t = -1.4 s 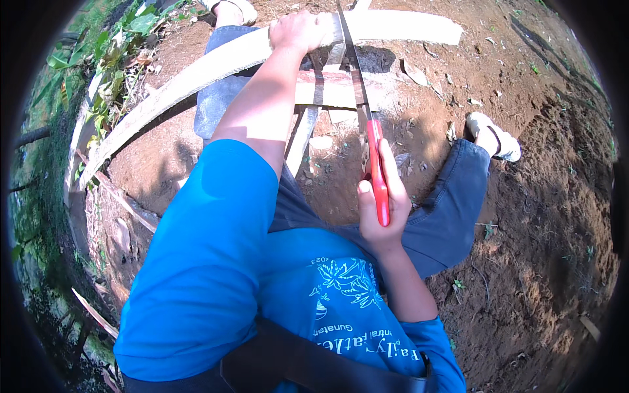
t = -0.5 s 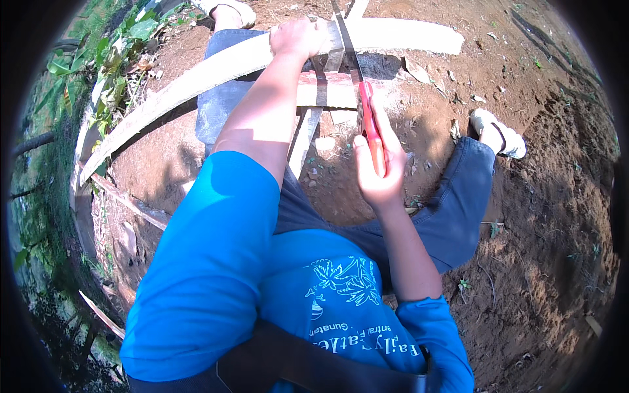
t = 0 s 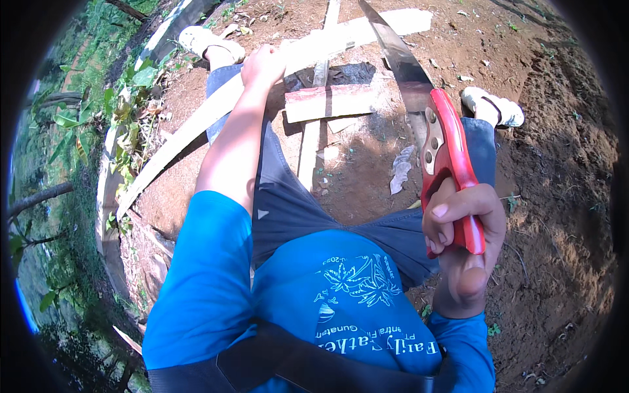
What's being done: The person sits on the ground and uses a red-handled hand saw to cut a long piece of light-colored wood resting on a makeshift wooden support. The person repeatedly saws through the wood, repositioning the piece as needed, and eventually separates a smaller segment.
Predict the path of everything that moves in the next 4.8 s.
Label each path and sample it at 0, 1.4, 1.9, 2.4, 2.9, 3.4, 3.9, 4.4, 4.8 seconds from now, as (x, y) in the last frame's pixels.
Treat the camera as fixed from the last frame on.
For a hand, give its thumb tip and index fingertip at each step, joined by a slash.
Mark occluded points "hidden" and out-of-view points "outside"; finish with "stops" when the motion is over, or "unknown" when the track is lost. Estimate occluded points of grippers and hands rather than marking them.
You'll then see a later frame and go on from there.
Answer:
red-handled hand saw: (421, 106) (299, 158) (572, 207) (585, 168) (594, 195) (440, 125) (421, 133) (388, 148) (394, 136)
long light-colored wooden plank: (241, 86) (208, 112) (227, 102) (239, 28) (201, 54) (205, 174) (231, 144) (293, 274) (293, 274)
left hand: (284, 45)/(269, 53) (204, 138)/(203, 100) (192, 150)/(188, 107) (186, 113)/(181, 59) (161, 114)/(164, 90) (244, 113)/(244, 111) (250, 130)/(245, 120) (316, 57)/(311, 48) outside/(416, 379)
right hand: (468, 282)/(438, 194) (355, 294)/(392, 291) (565, 333)/(561, 312) (551, 214)/(546, 205) (590, 212)/(588, 194) (497, 150)/(485, 141) (453, 150)/(439, 134) (401, 182)/(386, 164) (405, 173)/(393, 156)

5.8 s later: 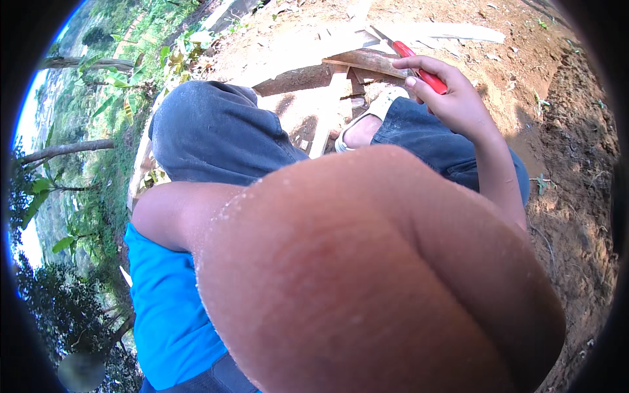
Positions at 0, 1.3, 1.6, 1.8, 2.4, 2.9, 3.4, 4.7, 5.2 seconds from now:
red-handled hand saw: (394, 45) (427, 55) (432, 55) (426, 52) (432, 46) (441, 57) (450, 61) (361, 59) (373, 33)
long light-colored wooden plank: (260, 69) (260, 69) (260, 69) (260, 69) (295, 68) (306, 81) (297, 89) (289, 62) (289, 62)
right hand: (411, 80)/(398, 65) (457, 66)/(444, 56) (462, 65)/(447, 55) (454, 65)/(439, 54) (470, 67)/(460, 53) (483, 84)/(473, 65) (497, 87)/(490, 72) (387, 88)/(381, 67) (401, 47)/(395, 40)

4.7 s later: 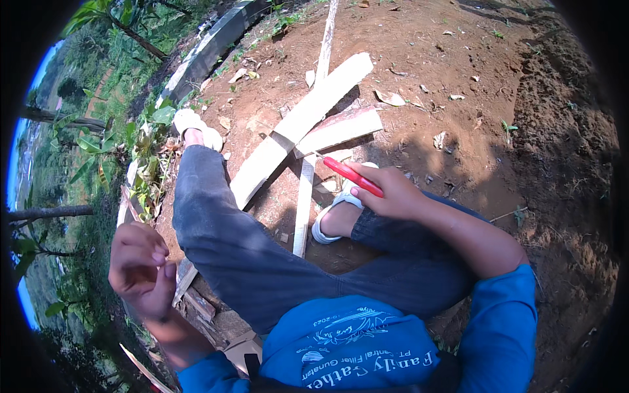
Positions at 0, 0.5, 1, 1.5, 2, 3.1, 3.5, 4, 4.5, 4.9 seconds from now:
red-handled hand saw: (325, 160) (333, 126) (339, 124) (336, 130) (327, 132) (323, 149) (322, 156) (323, 156) (326, 159) (319, 161)
long light-colored wooden plank: (251, 177) (251, 177) (251, 177) (251, 177) (247, 173) (252, 180) (249, 180) (250, 175) (256, 181) (274, 162)
left hand: (171, 264)/(162, 260) outside outside (298, 146)/(294, 137) (306, 159)/(277, 126) (306, 161)/(290, 138) (306, 160)/(298, 146) (310, 160)/(305, 148) (299, 161)/(293, 142) (292, 170)/(287, 151)
right hand: (356, 191)/(346, 164) (365, 140)/(357, 127) (363, 148)/(360, 130) (358, 160)/(355, 138) (355, 159)/(354, 138) (344, 178)/(344, 157) (346, 192)/(341, 165) (349, 197)/(343, 165) (346, 187)/(344, 162) (337, 194)/(333, 160)

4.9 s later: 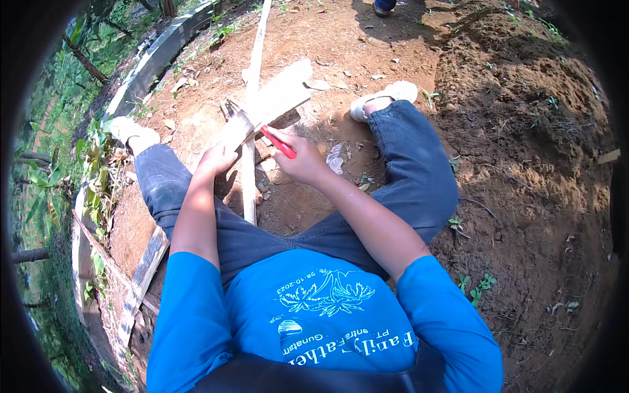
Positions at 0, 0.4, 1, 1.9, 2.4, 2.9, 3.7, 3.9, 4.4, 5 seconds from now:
red-handled hand saw: (261, 129) (266, 126) (277, 132) (258, 121) (268, 130) (291, 146) (294, 149) (276, 135) (294, 150) (265, 129)
long light-colored wooden plank: (221, 149) (217, 147) (202, 169) (204, 171) (202, 170) (204, 170) hidden hidden hidden hidden
left hand: (237, 155)/(231, 140) (227, 134)/(214, 132) (235, 127)/(227, 135) (236, 126)/(231, 133) (239, 122)/(232, 129) (241, 122)/(231, 124) unknown
right hand: (279, 155)/(273, 128) (284, 155)/(276, 131) (299, 162)/(293, 138) (279, 149)/(274, 135) (292, 157)/(286, 137) (310, 172)/(303, 152) (316, 175)/(308, 152) (297, 160)/(291, 139) (317, 177)/(309, 154) (288, 157)/(282, 139)

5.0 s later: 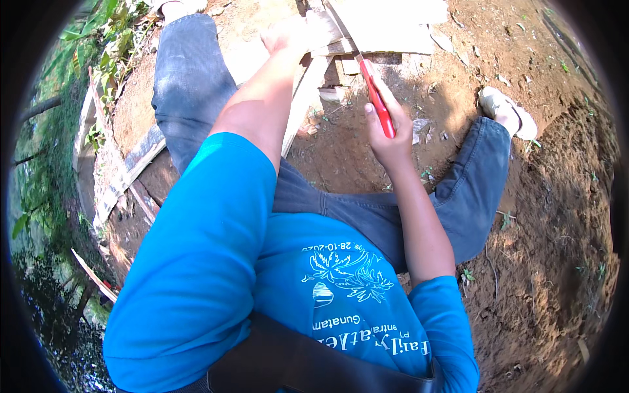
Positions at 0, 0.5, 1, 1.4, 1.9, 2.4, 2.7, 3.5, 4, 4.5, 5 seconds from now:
red-handled hand saw: (360, 59) (381, 92) (360, 55) (367, 69) (361, 64) (367, 65) (359, 56) (368, 50) (354, 52) (379, 120) (369, 58)
long light-colored wooden plank: hidden hidden hidden hidden (244, 51) (243, 50) (237, 62) (239, 70) stops
right hand: (370, 112)/(375, 85) (391, 142)/(400, 111) (364, 104)/(371, 77) (375, 116)/(381, 88) (365, 117)/(370, 84) (369, 119)/(375, 87) (365, 114)/(370, 85) (373, 106)/(383, 74) (355, 105)/(366, 77) (386, 169)/(400, 133) (379, 113)/(390, 78)

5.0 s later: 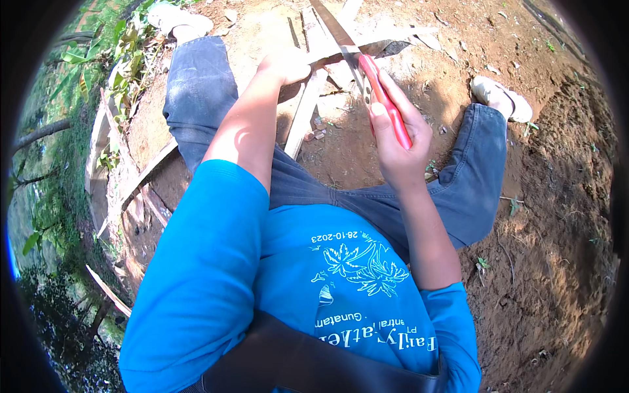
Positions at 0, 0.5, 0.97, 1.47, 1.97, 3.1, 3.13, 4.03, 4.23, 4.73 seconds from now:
red-handled hand saw: (358, 59) (343, 43) (338, 41) (340, 46) (340, 45) (381, 127) (390, 134) (346, 58) (382, 127) (349, 42)
left hand: (304, 67)/(300, 63) (307, 66)/(300, 64) (308, 68)/(303, 62) (438, 348)/(493, 331) outside (312, 56)/(302, 63) (313, 56)/(303, 62) (315, 52)/(307, 56) (311, 51)/(303, 54) (314, 54)/(307, 57)
right hand: (373, 105)/(378, 74) (353, 72)/(356, 47) (351, 72)/(353, 50) (355, 73)/(357, 49) (351, 79)/(356, 55) (398, 181)/(404, 144) (407, 191)/(414, 154) (361, 102)/(366, 75) (397, 179)/(405, 145) (363, 76)/(365, 53)

